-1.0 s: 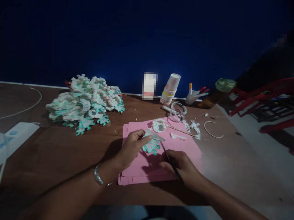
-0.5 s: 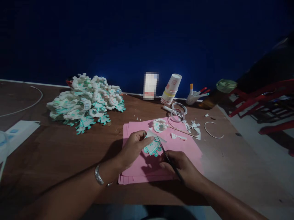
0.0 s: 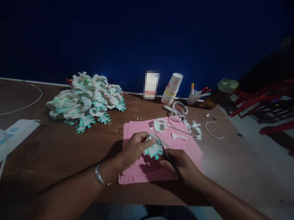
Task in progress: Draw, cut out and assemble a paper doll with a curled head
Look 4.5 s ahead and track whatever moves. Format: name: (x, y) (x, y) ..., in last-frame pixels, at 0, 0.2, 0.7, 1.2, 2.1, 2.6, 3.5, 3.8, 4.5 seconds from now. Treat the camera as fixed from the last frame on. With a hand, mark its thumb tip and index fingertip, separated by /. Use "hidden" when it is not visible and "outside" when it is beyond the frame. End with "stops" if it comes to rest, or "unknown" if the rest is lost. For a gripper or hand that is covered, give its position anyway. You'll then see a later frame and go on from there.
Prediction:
green-and-white paper doll body: (154, 149) (155, 149) (155, 150) (159, 151) (167, 151) (166, 151) (160, 153) (158, 153) (148, 137)
black-handled scissors: (167, 156) (168, 156) (168, 156) (170, 156) (172, 160) (173, 160) (174, 146) (173, 145) (171, 147)
left hand: (157, 140)/(154, 144) (157, 140)/(155, 144) (157, 140)/(153, 145) (159, 142)/(159, 146) (164, 148)/(156, 160) (164, 148)/(160, 158) (162, 152)/(158, 149) (158, 152)/(156, 153) (156, 137)/(153, 139)
right hand: (159, 162)/(163, 165) (160, 164)/(166, 168) (160, 163)/(172, 168) (160, 163)/(167, 165) (159, 163)/(161, 164) (160, 164)/(163, 165) (163, 148)/(166, 150) (162, 148)/(164, 151) (160, 153)/(164, 154)

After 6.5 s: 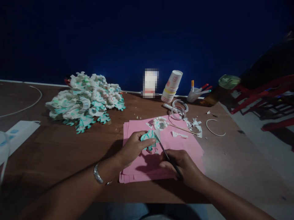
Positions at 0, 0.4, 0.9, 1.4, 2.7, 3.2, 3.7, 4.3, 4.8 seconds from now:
green-and-white paper doll body: (149, 139) (149, 140) (150, 141) (150, 141) (151, 142) (151, 142) (152, 145) (155, 147) (155, 147)
black-handled scissors: (166, 154) (167, 154) (168, 155) (168, 155) (168, 155) (169, 156) (172, 158) (170, 157) (170, 156)
left hand: (158, 139)/(154, 142) (158, 138)/(155, 143) (157, 139)/(154, 145) (157, 139)/(156, 144) (159, 141)/(156, 146) (157, 139)/(152, 147) (159, 144)/(154, 152) (161, 144)/(156, 151) (161, 144)/(157, 153)
right hand: (158, 166)/(165, 168) (160, 167)/(166, 168) (160, 167)/(165, 167) (160, 167)/(164, 167) (165, 167)/(165, 168) (165, 168)/(167, 169) (169, 173)/(178, 173) (166, 169)/(175, 170) (165, 168)/(172, 168)

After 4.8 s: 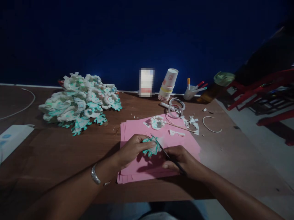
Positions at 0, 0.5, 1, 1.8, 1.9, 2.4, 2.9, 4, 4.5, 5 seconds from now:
green-and-white paper doll body: (152, 147) (153, 147) (156, 146) (156, 149) (156, 149) (158, 150) (159, 150) (141, 128) (139, 126) (140, 128)
black-handled scissors: (167, 155) (167, 154) (169, 154) (168, 155) (168, 155) (168, 156) (169, 158) (181, 145) (157, 154) (196, 144)
left hand: (158, 144)/(154, 152) (154, 138)/(152, 144) (157, 139)/(153, 147) (158, 142)/(152, 148) (158, 142)/(153, 149) (160, 142)/(155, 152) (159, 144)/(156, 154) (142, 127)/(142, 128) (140, 125)/(138, 127) (141, 126)/(138, 129)
right hand: (162, 167)/(170, 167) (161, 164)/(169, 166) (160, 165)/(171, 164) (161, 166)/(166, 166) (160, 166)/(165, 165) (159, 165)/(165, 166) (158, 167)/(158, 163) (188, 150)/(180, 141) (166, 159)/(158, 152) (199, 145)/(191, 134)

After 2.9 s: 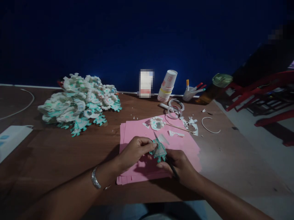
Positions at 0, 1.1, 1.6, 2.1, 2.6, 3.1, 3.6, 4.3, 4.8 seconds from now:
green-and-white paper doll body: (159, 151) (141, 129) (139, 127) (141, 129) (137, 127) (135, 126) (143, 131) (146, 134) (148, 136)
black-handled scissors: (168, 159) (180, 146) (156, 155) (195, 144) (180, 144) (182, 135) (190, 127) (197, 126) (197, 123)
left hand: (159, 145)/(155, 155) (141, 128)/(141, 129) (139, 126)/(138, 128) (140, 127)/(138, 130) (137, 125)/(134, 127) (137, 124)/(136, 124) (144, 129)/(142, 133) (146, 131)/(142, 128) (146, 133)/(146, 131)
right hand: (157, 167)/(158, 164) (187, 150)/(179, 141) (165, 160)/(158, 153) (198, 145)/(190, 135) (186, 151)/(180, 142) (140, 132)/(138, 125) (182, 139)/(171, 133) (181, 136)/(174, 132) (159, 118)/(153, 116)

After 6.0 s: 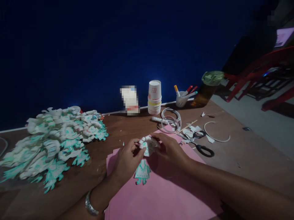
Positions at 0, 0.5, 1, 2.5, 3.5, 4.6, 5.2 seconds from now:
white glue stick: (158, 120) (158, 120) (158, 120) (151, 120) (148, 156) (147, 164) (154, 154)
left hand: (144, 148)/(142, 144) (148, 155)/(149, 139) (141, 148)/(144, 140) (136, 143)/(135, 136) (148, 161)/(151, 153) (142, 172)/(141, 173) (142, 170)/(140, 173)
right hand: (155, 148)/(149, 137) (157, 150)/(148, 140) (151, 145)/(149, 138) (151, 121)/(150, 118) (149, 161)/(149, 158) (153, 158)/(151, 167) (153, 156)/(154, 152)

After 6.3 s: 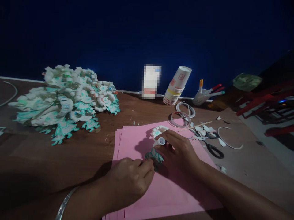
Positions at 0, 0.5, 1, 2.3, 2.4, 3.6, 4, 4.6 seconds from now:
white glue stick: (159, 143) (157, 145) (165, 134) (160, 134) (162, 131) (153, 148) (152, 144) (188, 100)
left hand: (143, 173)/(151, 170) (144, 173)/(150, 172) (155, 168)/(150, 166) (140, 137)/(144, 135) (140, 141)/(143, 132) (145, 151)/(151, 131) (148, 150)/(151, 126) (140, 140)/(144, 129)
right hand: (157, 145)/(155, 144) (156, 146)/(156, 147) (168, 133)/(169, 131) (167, 141)/(166, 136) (170, 136)/(169, 132) (164, 151)/(159, 147) (164, 142)/(162, 142) (192, 104)/(191, 101)

